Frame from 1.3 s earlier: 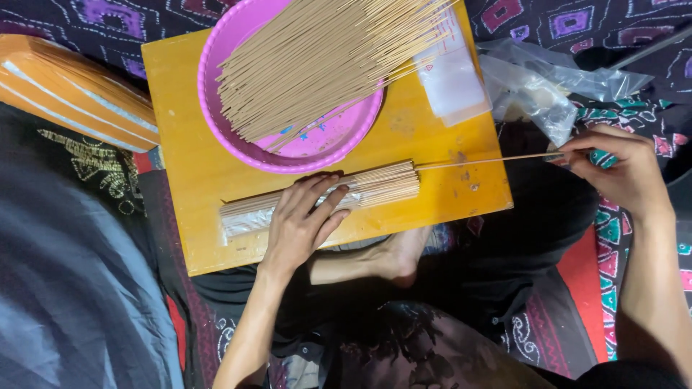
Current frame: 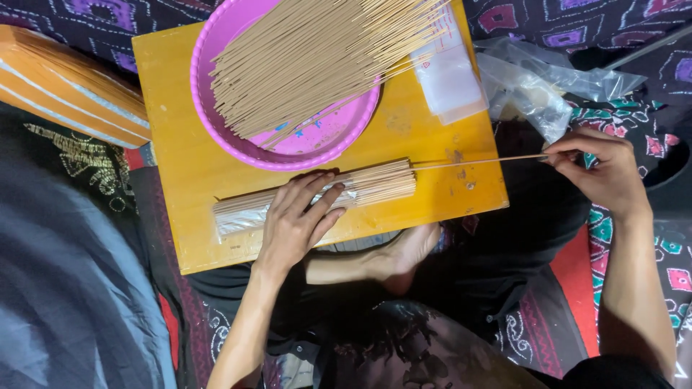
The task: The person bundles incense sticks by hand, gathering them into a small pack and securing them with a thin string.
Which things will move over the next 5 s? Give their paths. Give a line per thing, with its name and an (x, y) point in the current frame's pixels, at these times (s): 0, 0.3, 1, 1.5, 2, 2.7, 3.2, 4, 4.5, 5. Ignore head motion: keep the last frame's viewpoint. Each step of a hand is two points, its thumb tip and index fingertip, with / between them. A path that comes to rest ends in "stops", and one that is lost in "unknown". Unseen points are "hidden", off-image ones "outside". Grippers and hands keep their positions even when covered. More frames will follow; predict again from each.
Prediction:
single thin incense stick: (467, 163) (451, 159) (431, 160) (443, 160) (435, 160) (418, 160) (411, 164) hidden hidden hidden
left hand: (344, 210)/(340, 185) (339, 210)/(329, 186) (331, 210)/(321, 181) (329, 211)/(320, 183) (330, 211)/(321, 184) (330, 210)/(321, 183) (327, 210)/(324, 187) (326, 209)/(324, 188) (329, 208)/(324, 187) (332, 207)/(325, 181)
right hand: (555, 164)/(547, 149) (532, 158)/(525, 148) (485, 157)/(479, 147) (507, 152)/(501, 141) (487, 154)/(482, 143) (447, 159)/(442, 147) (427, 159)/(420, 158) (423, 163)/(415, 159) (423, 167)/(412, 165) (424, 167)/(415, 165)

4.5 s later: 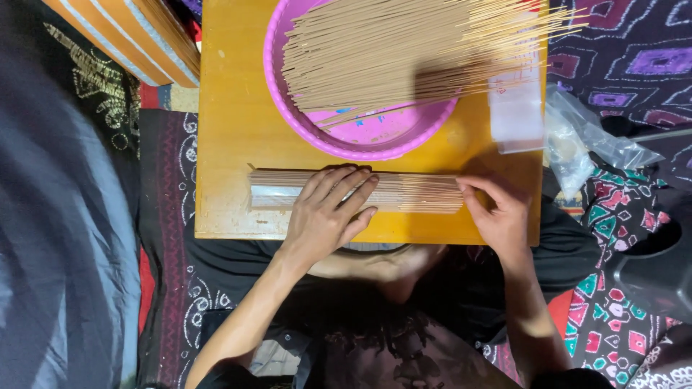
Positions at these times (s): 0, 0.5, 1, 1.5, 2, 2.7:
bundle of incense sticks in clear plastic sleeve: (357, 191) (357, 191) (416, 186) (451, 174) (461, 172) (475, 188)
left hand: (377, 203)/(377, 181) (379, 204)/(380, 176) (407, 205)/(403, 164) (435, 210)/(403, 152) (434, 198)/(417, 163) (422, 207)/(424, 155)
right hand: (466, 186)/(459, 181) (467, 186)/(462, 182) (478, 213)/(480, 134) (402, 211)/(422, 134) (429, 211)/(474, 109) (545, 178)/(578, 130)

